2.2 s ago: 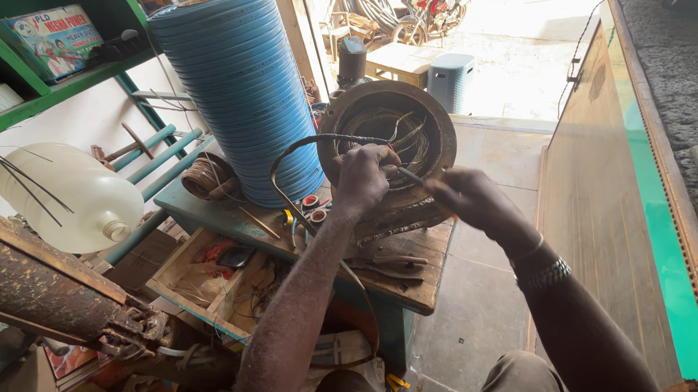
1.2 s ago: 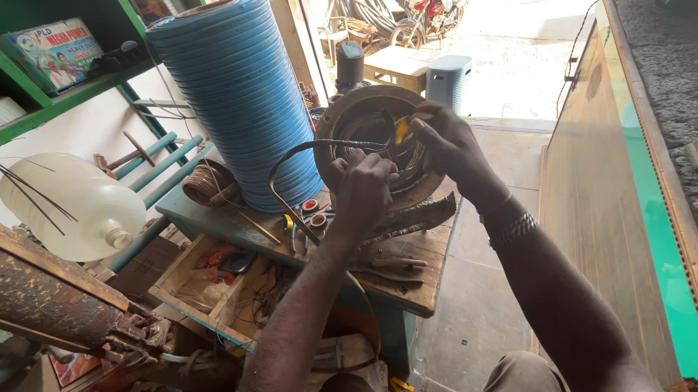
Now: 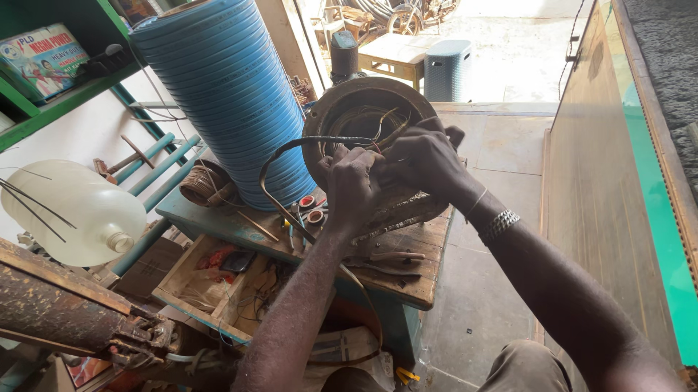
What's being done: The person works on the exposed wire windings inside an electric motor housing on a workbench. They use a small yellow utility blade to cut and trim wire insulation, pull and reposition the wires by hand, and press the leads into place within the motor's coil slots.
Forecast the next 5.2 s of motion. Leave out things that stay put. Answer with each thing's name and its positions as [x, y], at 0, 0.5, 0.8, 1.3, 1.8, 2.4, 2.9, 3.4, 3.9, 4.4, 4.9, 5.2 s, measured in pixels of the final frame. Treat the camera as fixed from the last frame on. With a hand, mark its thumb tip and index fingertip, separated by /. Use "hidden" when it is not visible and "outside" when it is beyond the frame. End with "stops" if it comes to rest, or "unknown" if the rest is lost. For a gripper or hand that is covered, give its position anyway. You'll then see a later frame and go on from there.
black tape strip with yellow backing: [382, 154] [375, 148] [408, 164] [405, 189] [404, 194] [382, 118] [378, 149] [377, 142] [411, 168] [409, 182] [412, 171] [390, 133]
right hand: [384, 171]/[387, 162] [384, 173]/[385, 139] [399, 164]/[395, 153] [385, 193]/[402, 174] [418, 212]/[420, 223] [396, 134]/[395, 131] [393, 174]/[393, 155] [384, 177]/[389, 146] [423, 168]/[415, 161] [391, 195]/[403, 182] [443, 174]/[426, 187] [397, 118]/[395, 122]

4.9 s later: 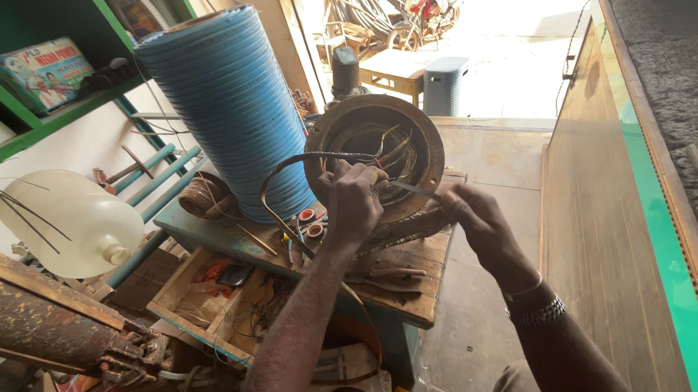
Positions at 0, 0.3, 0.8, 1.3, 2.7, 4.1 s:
black tape strip with yellow backing: [414, 189] [392, 151] [385, 150] [419, 188] [400, 179] [410, 202]
right hand: [447, 194]/[429, 206] [400, 136]/[398, 139] [385, 128]/[395, 125] [409, 191]/[408, 185] [394, 190]/[380, 158] [393, 196]/[408, 189]

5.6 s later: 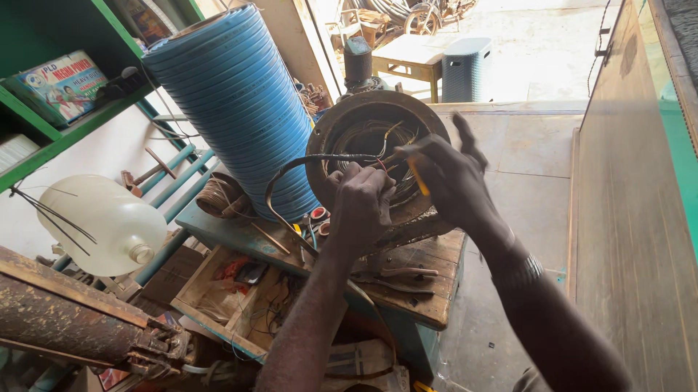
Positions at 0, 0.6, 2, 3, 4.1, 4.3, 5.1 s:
black tape strip with yellow backing: [416, 173] [395, 160] [423, 188] [412, 186] [390, 171] stops
left hand: [394, 188]/[391, 185] [393, 187]/[395, 184] [392, 178]/[395, 174] [401, 181]/[398, 181] [399, 178]/[395, 175] [392, 180]/[391, 173] [384, 178]/[392, 169]
right hand: [415, 159]/[402, 154] [404, 152]/[403, 150] [432, 194]/[433, 205] [431, 185]/[412, 175] [401, 185]/[393, 178] [401, 186]/[390, 172] [404, 177]/[402, 175]

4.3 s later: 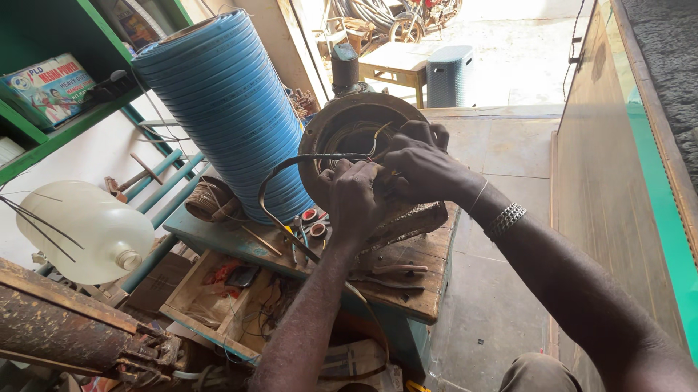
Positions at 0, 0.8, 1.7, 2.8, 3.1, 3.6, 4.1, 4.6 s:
black tape strip with yellow backing: [378, 168] [382, 169] [376, 161] [411, 184] [413, 178] [397, 195] [409, 189] [402, 189]
right hand: [391, 182]/[380, 169] [393, 173]/[391, 171] [382, 177]/[388, 147] [418, 187]/[411, 172] [427, 178]/[433, 156] [432, 193]/[421, 189] [432, 197]/[428, 181] [410, 208]/[396, 187]

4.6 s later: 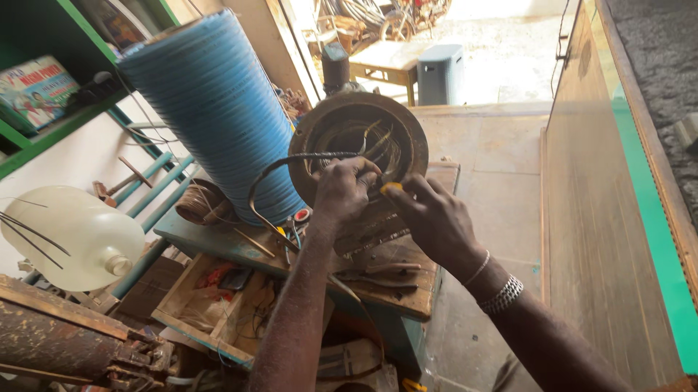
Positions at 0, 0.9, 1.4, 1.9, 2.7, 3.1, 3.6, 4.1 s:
black tape strip with yellow backing: [392, 187] [415, 126] [372, 127] [368, 165] [385, 181] [394, 190] [371, 136] [377, 153]
right hand: [399, 206]/[385, 186] [430, 105]/[429, 114] [373, 110]/[374, 101] [377, 186]/[376, 171] [375, 180]/[373, 159] [404, 187]/[404, 183] [381, 138]/[383, 135] [377, 177]/[377, 169]

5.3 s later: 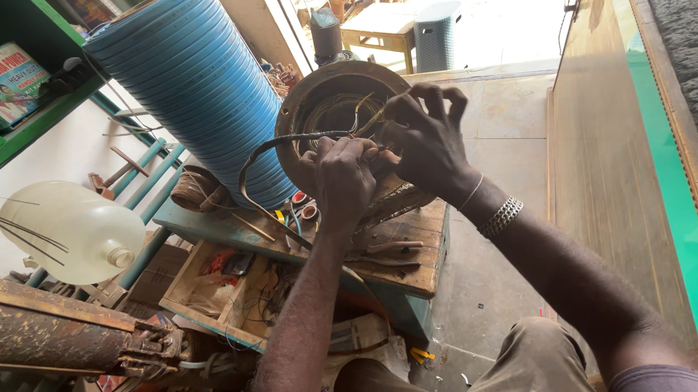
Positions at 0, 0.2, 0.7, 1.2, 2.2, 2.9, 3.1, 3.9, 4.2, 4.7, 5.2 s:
black tape strip with yellow backing: [382, 149] [379, 156] [387, 150] [379, 173] [394, 175] [408, 166] [411, 174] [405, 153] [387, 98] [364, 109] [359, 118]
left hand: [368, 152]/[372, 149] [366, 149]/[370, 147] [374, 146]/[372, 145] [370, 151]/[373, 147] [376, 147]/[374, 148] [374, 146]/[373, 145] [374, 146]/[373, 145] [374, 150]/[370, 151] [382, 161]/[370, 160] [377, 155]/[373, 154] [375, 153]/[369, 154]
right hand: [381, 156]/[388, 145] [385, 159]/[393, 161] [384, 160]/[385, 135] [412, 165]/[428, 149] [388, 219]/[399, 158] [420, 169]/[423, 178] [407, 183]/[420, 175] [428, 160]/[425, 157] [393, 89]/[389, 88] [372, 104]/[374, 98] [371, 160]/[356, 136]

